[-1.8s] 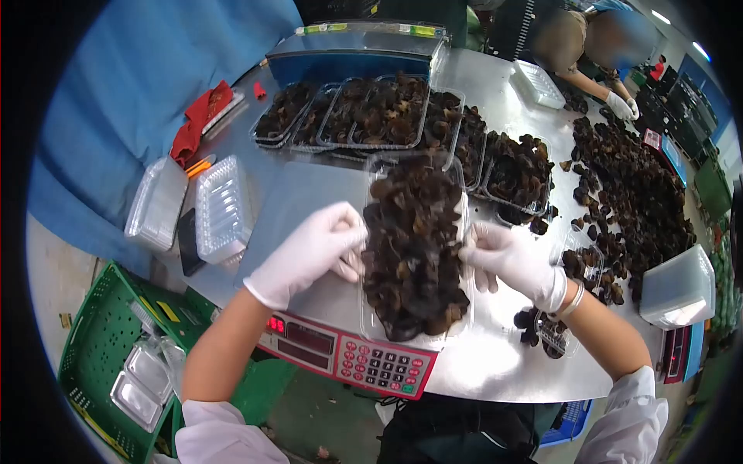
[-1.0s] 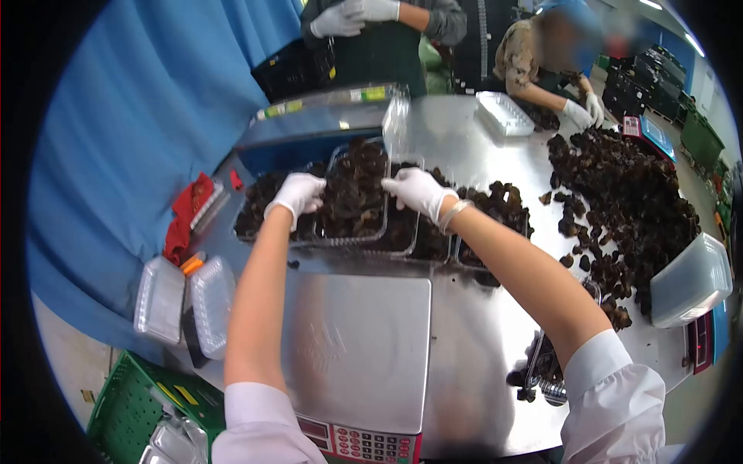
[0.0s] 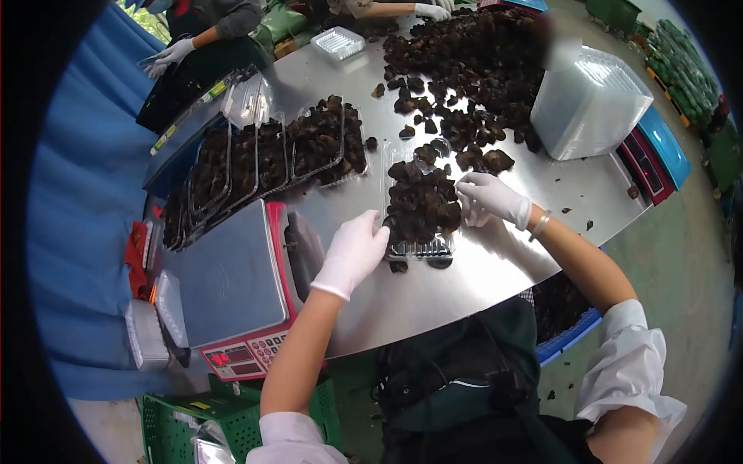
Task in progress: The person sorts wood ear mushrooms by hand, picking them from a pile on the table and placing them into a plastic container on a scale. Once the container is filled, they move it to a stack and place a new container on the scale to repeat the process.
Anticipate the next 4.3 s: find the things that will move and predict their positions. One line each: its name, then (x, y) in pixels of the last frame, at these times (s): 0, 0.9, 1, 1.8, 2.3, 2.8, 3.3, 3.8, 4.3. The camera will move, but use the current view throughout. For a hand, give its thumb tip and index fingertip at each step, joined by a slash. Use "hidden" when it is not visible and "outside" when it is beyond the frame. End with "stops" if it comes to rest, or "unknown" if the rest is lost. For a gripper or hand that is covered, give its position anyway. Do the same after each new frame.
clear plastic tray of mushrooms: (420, 203) (251, 293) stops
left hand: (380, 230)/(372, 216) (228, 340)/(227, 332) (220, 329)/(210, 314) (454, 356)/(452, 336) (417, 243)/(388, 216) (409, 234)/(391, 213) (409, 183)/(399, 160) (381, 177)/(380, 165) (372, 225)/(371, 216)
right hand: (458, 186)/(456, 193) (271, 265)/(271, 267) (281, 255)/(276, 258) (446, 362)/(437, 319) (458, 264)/(452, 228) (442, 171)/(439, 155) (489, 150)/(493, 124) (452, 146)/(451, 129) (456, 276)/(437, 249)

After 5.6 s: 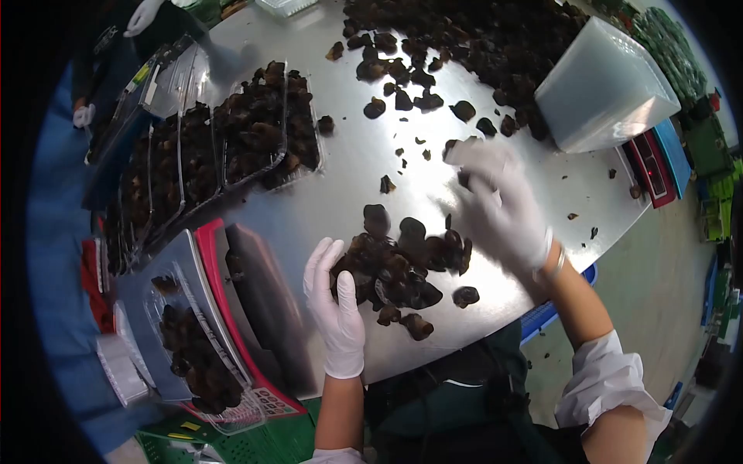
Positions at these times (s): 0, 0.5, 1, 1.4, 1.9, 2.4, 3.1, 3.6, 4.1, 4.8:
handful of wood ear mushrooms: (406, 249) (406, 249) (406, 249) (406, 249) (406, 249) (406, 249) (406, 249) (406, 249) (400, 264) (382, 248)
left hand: (346, 271)/(339, 245) (346, 267)/(339, 245) (347, 267)/(342, 245) (349, 266)/(343, 245) (347, 266)/(344, 246) (347, 268)/(344, 249) (486, 175)/(490, 156) (338, 297)/(330, 267) (373, 307)/(349, 246) (383, 298)/(335, 257)
right hand: (459, 204)/(445, 169) (506, 180)/(505, 175) (455, 216)/(456, 214) (409, 168)/(406, 131) (374, 161)/(378, 148) (520, 278)/(524, 274) (525, 208)/(528, 173) (487, 242)/(476, 217) (429, 291)/(416, 245) (398, 266)/(364, 246)

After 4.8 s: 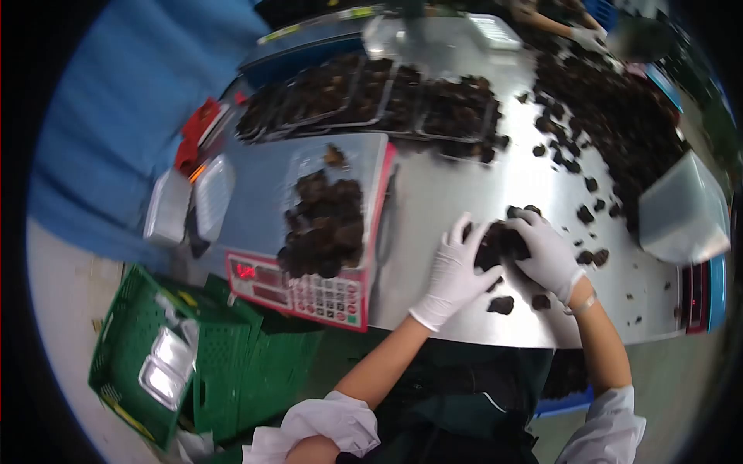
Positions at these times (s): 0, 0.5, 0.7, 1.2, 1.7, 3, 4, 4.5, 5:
clear plastic tray of mushrooms: (324, 220) (324, 220) (324, 220) (324, 220) (324, 220) (324, 220) (324, 220) (329, 212) (350, 170)
handful of wood ear mushrooms: (511, 238) (531, 204) (421, 154) (318, 171) (318, 171) (318, 171) (318, 171) hidden hidden
small handful of wood ear mushrooms: (488, 247) (494, 242) (494, 242) (497, 241) (487, 239) (347, 207) (330, 213) hidden hidden
left hand: (495, 271)/(485, 220) (491, 260)/(477, 222) (491, 261)/(478, 223) (489, 263)/(478, 222) (486, 264)/(478, 217) (445, 303)/(447, 286) (396, 352)/(401, 343) (281, 226)/(291, 213) (306, 175)/(315, 163)
right hand: (518, 253)/(507, 225) (513, 214)/(509, 207) (395, 164)/(389, 155) (304, 116)/(302, 121) (478, 176)/(471, 179) (325, 219)/(302, 200) (399, 228)/(393, 227) (368, 198)/(371, 213) (388, 150)/(393, 163)

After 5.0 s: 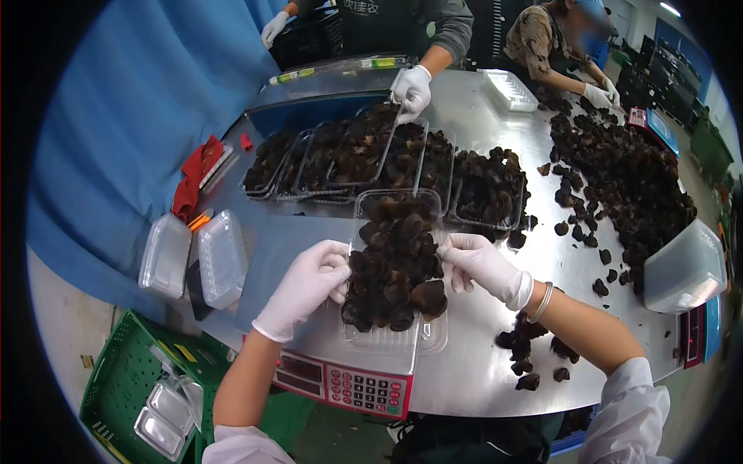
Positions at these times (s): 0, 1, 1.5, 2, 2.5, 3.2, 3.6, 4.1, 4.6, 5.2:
clear plastic tray of mushrooms: (395, 267) (362, 158) (357, 150) stops
clear plastic tray: hidden hidden hidden hidden (718, 269) (720, 266) (715, 258) (711, 260) (706, 248) (483, 161)
left hand: (346, 271)/(353, 254) (326, 158)/(330, 148) (323, 156)/(326, 149) (417, 195)/(424, 183) (521, 384)/(532, 361) (711, 287)/(706, 280) (711, 281)/(703, 274) (709, 276)/(701, 269) (703, 260)/(698, 256) (511, 218)/(501, 228)
right hand: (438, 248)/(442, 263) (392, 136)/(391, 149) (467, 153)/(450, 159) (641, 335)/(631, 329) (591, 374)/(607, 348) (607, 372)/(611, 359) (602, 374)/(606, 362) stops

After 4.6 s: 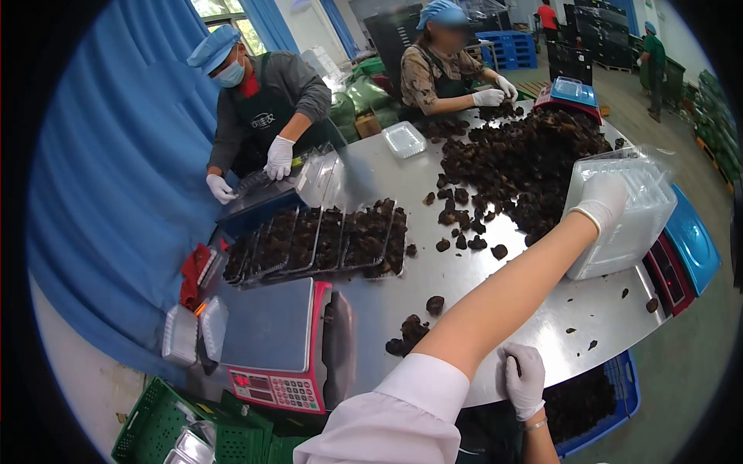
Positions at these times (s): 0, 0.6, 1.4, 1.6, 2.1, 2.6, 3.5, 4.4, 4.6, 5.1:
clear plastic tray: (621, 180) (279, 237) (275, 322) stops
bunch of wood ear mushrooms: (412, 333) (412, 333) (412, 333) (412, 333) (430, 343) (421, 342) (420, 340) (438, 366) (439, 372) (434, 366)
left hand: (619, 195)/(612, 194) (253, 264)/(259, 269) (362, 367)/(364, 356) (365, 364)/(368, 354) (416, 342)/(416, 324) (401, 342)/(396, 329) (397, 345)/(393, 318) (404, 361)/(405, 357) (420, 385)/(418, 374) (429, 373)/(417, 363)
right hand: (511, 361)/(508, 351) (508, 361)/(506, 352) (507, 321)/(506, 311) (502, 323)/(499, 314) (462, 336)/(441, 329) (444, 324)/(440, 319) (525, 332)/(524, 328) (480, 366)/(473, 356) (473, 382)/(471, 352) (441, 358)/(451, 315)

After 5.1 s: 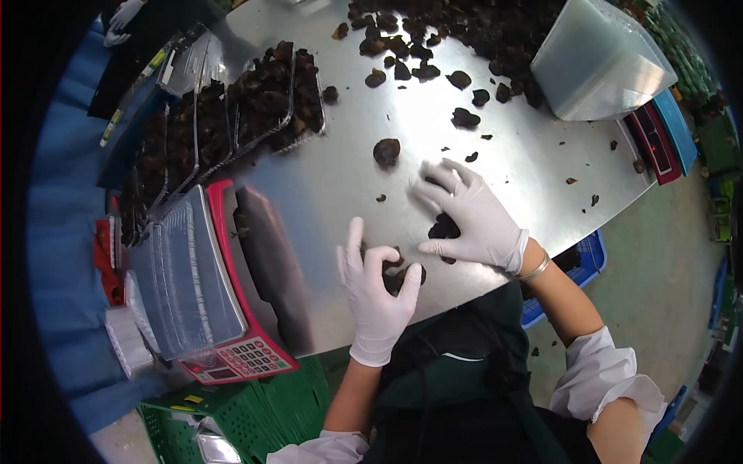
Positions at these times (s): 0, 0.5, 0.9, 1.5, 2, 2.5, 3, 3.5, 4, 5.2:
bunch of wood ear mushrooms: (418, 255) (421, 254) (419, 256) (413, 255) (171, 306) (180, 292) stops
left hand: (415, 268)/(393, 259) (416, 282)/(379, 242) (419, 301)/(372, 236) (408, 269)/(396, 230) (178, 319)/(148, 300) (225, 354)/(196, 333) (342, 302)/(337, 279) (386, 257)/(386, 233) (399, 215)/(375, 173) (376, 205)/(371, 178)
right hand: (425, 241)/(423, 173) (394, 164)/(369, 151) (461, 278)/(438, 221) (424, 259)/(409, 245) (161, 300)/(153, 299) (318, 292)/(295, 257) (497, 186)/(523, 153) (477, 130)/(483, 100) (433, 158)/(431, 142) (482, 149)/(486, 114)

